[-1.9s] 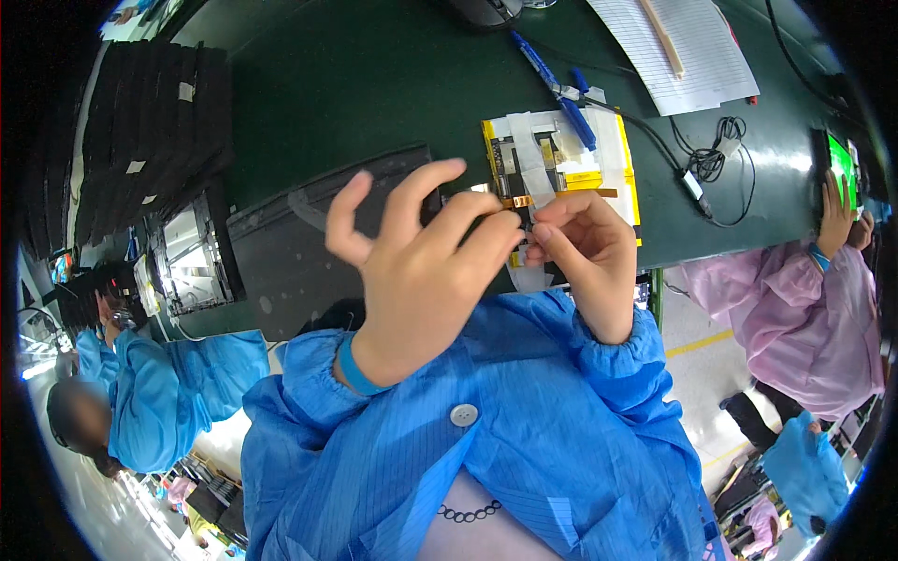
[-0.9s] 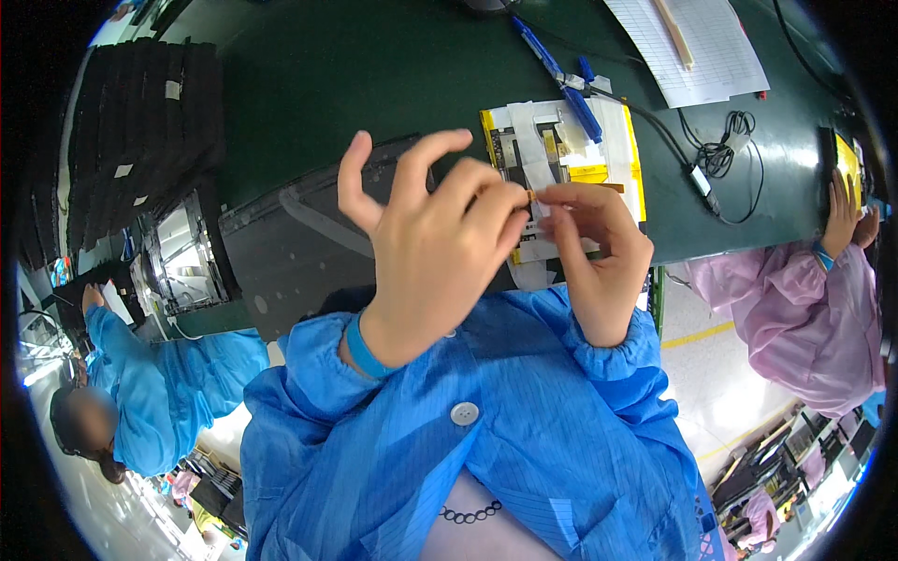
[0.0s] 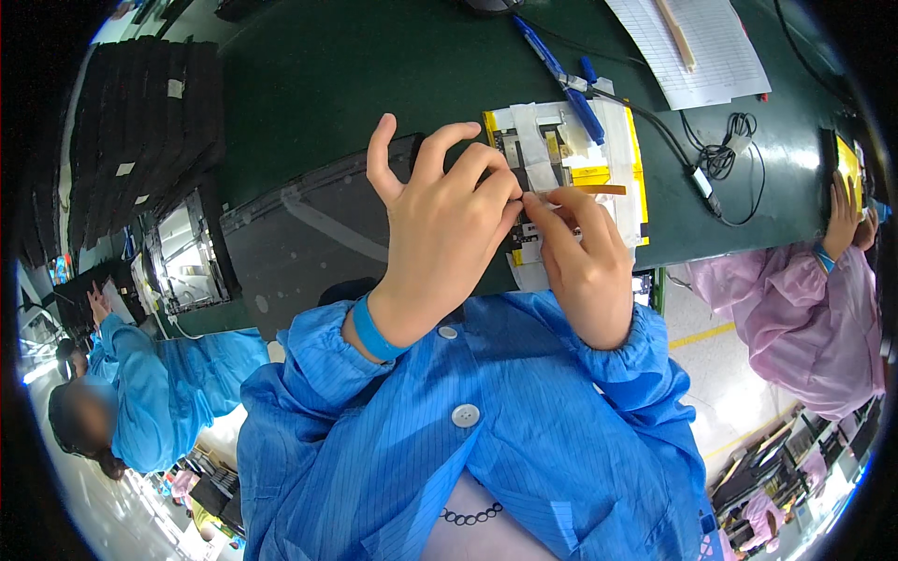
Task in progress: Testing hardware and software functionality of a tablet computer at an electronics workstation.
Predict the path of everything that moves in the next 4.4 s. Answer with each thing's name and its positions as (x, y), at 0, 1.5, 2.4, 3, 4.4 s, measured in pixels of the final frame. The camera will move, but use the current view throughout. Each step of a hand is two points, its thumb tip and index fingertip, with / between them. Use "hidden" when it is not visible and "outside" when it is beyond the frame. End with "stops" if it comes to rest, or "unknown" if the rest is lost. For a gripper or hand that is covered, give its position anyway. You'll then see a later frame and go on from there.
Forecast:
black tablet: (316, 238) (337, 250) (352, 252) (349, 254) (283, 284)
black flex ribbon cable: (522, 201) hidden (477, 194) (477, 194) hidden
left hand: (503, 203)/(505, 197) (271, 280)/(244, 262) (233, 221)/(232, 205) (234, 213)/(240, 208) (263, 378)/(275, 368)
right hand: (547, 240)/(538, 196) (586, 147)/(578, 116) (607, 165)/(595, 119) (442, 316)/(408, 287) (509, 268)/(492, 275)

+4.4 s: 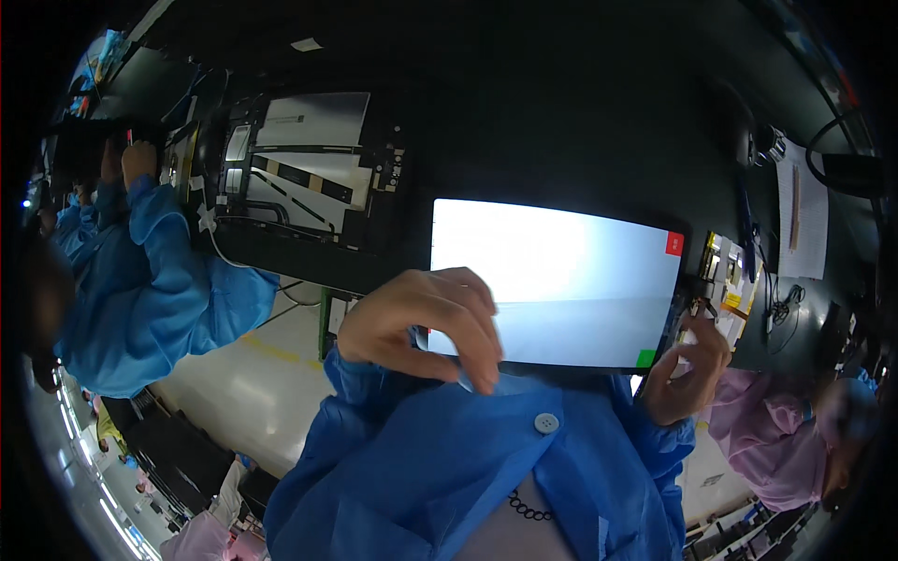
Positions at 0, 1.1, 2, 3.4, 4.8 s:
black tablet: (556, 288) (554, 272) (544, 271) stops
left hand: (452, 384)/(480, 377) (345, 267)/(361, 146) (454, 259)/(415, 185) (537, 396)/(568, 382) (341, 212)/(332, 166)
right hand: (681, 341)/(680, 344) (573, 436)/(562, 411) (680, 307)/(669, 315) (620, 308)/(629, 288) (597, 442)/(586, 412)

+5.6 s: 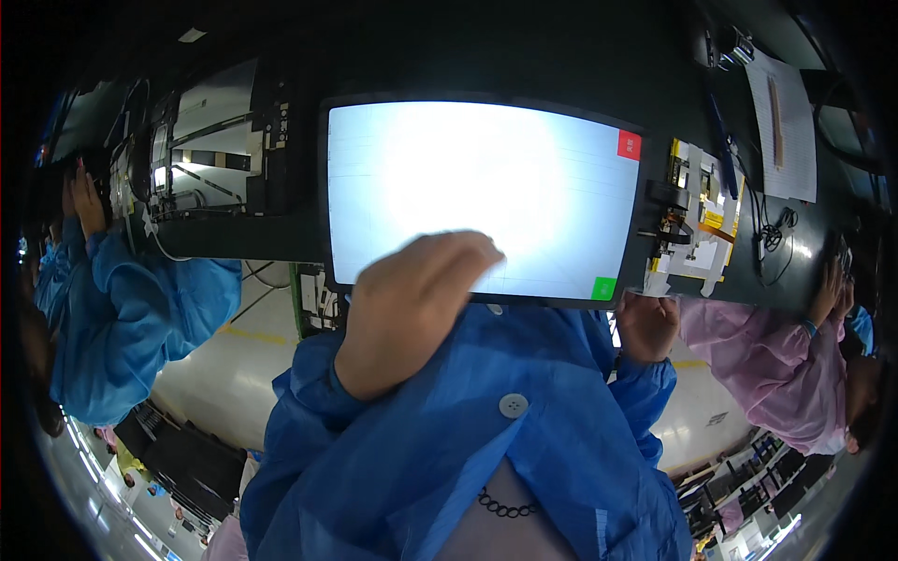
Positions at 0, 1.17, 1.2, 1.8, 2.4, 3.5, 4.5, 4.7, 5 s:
black tablet: (480, 201) (480, 201) (480, 201) (480, 201) (480, 201) (475, 205) (491, 205) (485, 211) (499, 216)
black USB adapter cable: hidden (782, 261) (782, 261) (761, 238) (764, 177) (641, 243) (641, 244) (664, 256) (664, 256)
left hand: (479, 272)/(481, 238) (564, 177)/(587, 113) (561, 185)/(589, 120) (493, 250)/(546, 258) (403, 298)/(442, 287) (342, 192)/(310, 139) (367, 208)/(313, 129) (345, 198)/(299, 141) (360, 212)/(299, 144)
right hand: (668, 301)/(660, 276) (753, 338)/(729, 315) (769, 353)/(752, 333) (751, 226)/(752, 214) (758, 183)/(763, 162) (653, 260)/(658, 254) (648, 254)/(653, 249) (704, 242)/(710, 235) (715, 200)/(729, 161)

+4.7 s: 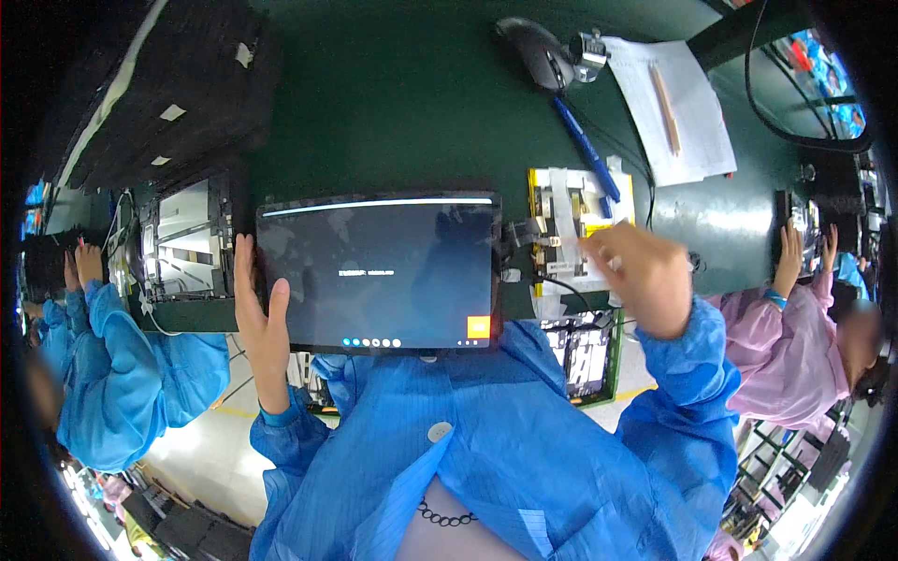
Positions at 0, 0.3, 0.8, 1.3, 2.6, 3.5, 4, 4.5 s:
black USB adapter cable: (539, 278) (539, 278) (539, 278) (539, 278) (524, 275) (528, 293) (497, 291) (499, 287)
left hand: (278, 278)/(244, 237) (284, 286)/(238, 242) (291, 277)/(245, 229) (298, 246)/(266, 192) (512, 284)/(475, 169) (341, 247)/(284, 183) (273, 283)/(239, 237) (264, 290)/(246, 231)
right hand: (590, 254)/(594, 245) (610, 210)/(614, 167) (643, 201)/(647, 188) (561, 105)/(564, 71) (543, 292)/(556, 273) (533, 315)/(537, 326) (508, 307)/(525, 301) (514, 300)/(524, 287)

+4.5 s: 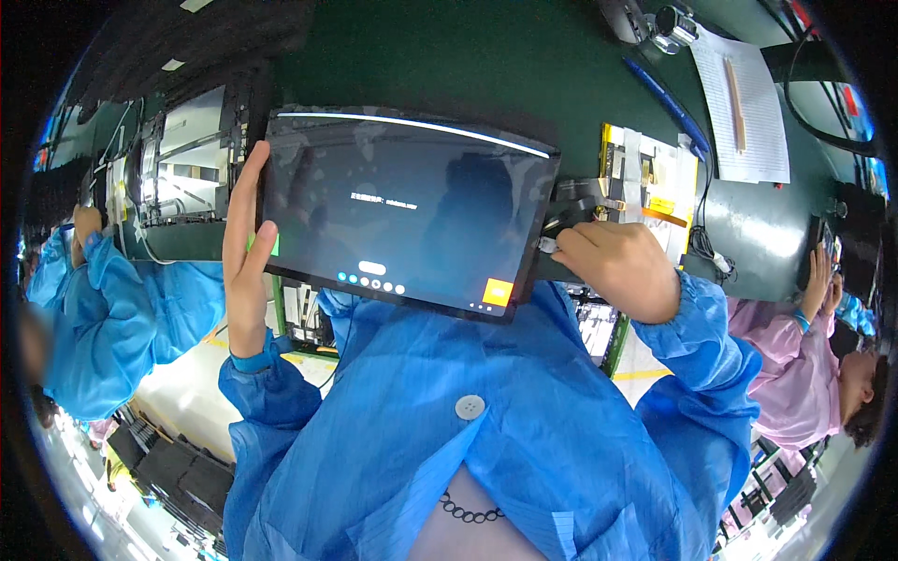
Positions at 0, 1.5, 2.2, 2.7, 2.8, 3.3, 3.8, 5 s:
black tablet: (404, 210) (383, 208) (383, 208) (383, 208) (391, 207) (392, 206) (393, 206) (407, 212)
black USB adapter cable: (551, 245) (575, 258) (575, 258) (559, 249) (553, 246) (550, 255) (674, 298) (713, 214)
black computer mouse: (623, 20) (615, 1) outside (618, 7) stops
left hand: (276, 219)/(261, 149) (276, 282)/(273, 249) (274, 276)/(277, 245) (503, 252)/(496, 127) (531, 256)/(535, 132) unknown
right hand: (559, 262)/(572, 250) (616, 3)/outside (634, 6)/outside (566, 267)/(588, 254) (564, 256)/(584, 248) (563, 270)/(577, 254) (726, 232)/(727, 234) (689, 343)/(694, 329)

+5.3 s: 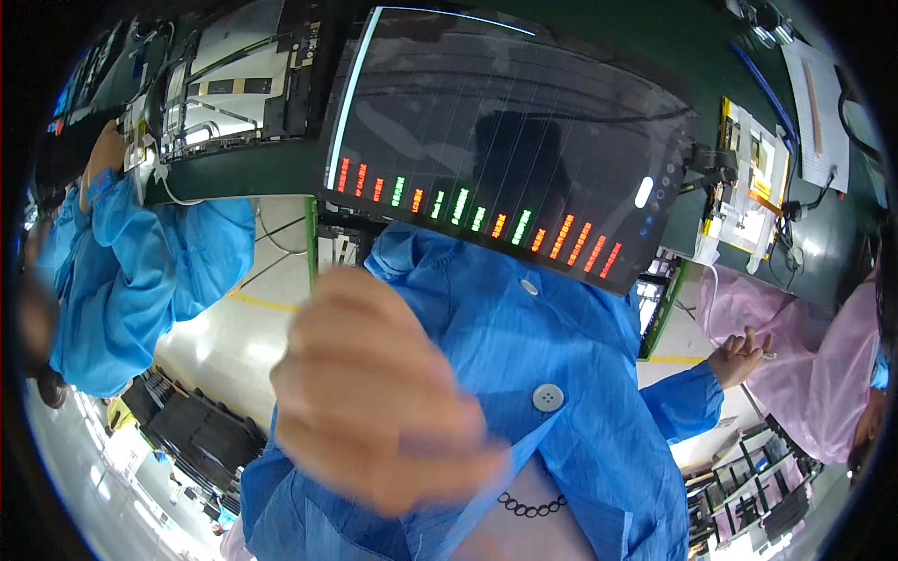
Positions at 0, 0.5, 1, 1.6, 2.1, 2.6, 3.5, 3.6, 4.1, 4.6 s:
black tablet: (505, 143) (505, 143) (505, 143) (496, 162) (503, 164) (538, 136) (572, 130) (567, 129) (624, 100) (624, 100)
white USB charging cable: (744, 348) (764, 305) (688, 222) (664, 232) (657, 234) (663, 224) (652, 233) (696, 224) (802, 174) (797, 163)
left hand: (468, 507)/(494, 459) (434, 269)/(464, 242) (420, 216)/(411, 144) (373, 105)/(328, 30) (390, 127)/(328, 22) (643, 241)/(677, 69) (629, 232)/(675, 90) (624, 233)/(668, 91) (599, 337)/(666, 266) (659, 229)/(704, 177)
right hand: (760, 349)/(766, 330) (774, 306)/(769, 295) (684, 238)/(701, 238) (665, 250)/(686, 250) (658, 257)/(679, 246) (662, 244)/(681, 242) (665, 258)/(679, 250) (703, 251)/(716, 249) (798, 194)/(798, 182) (748, 183)/(741, 177)

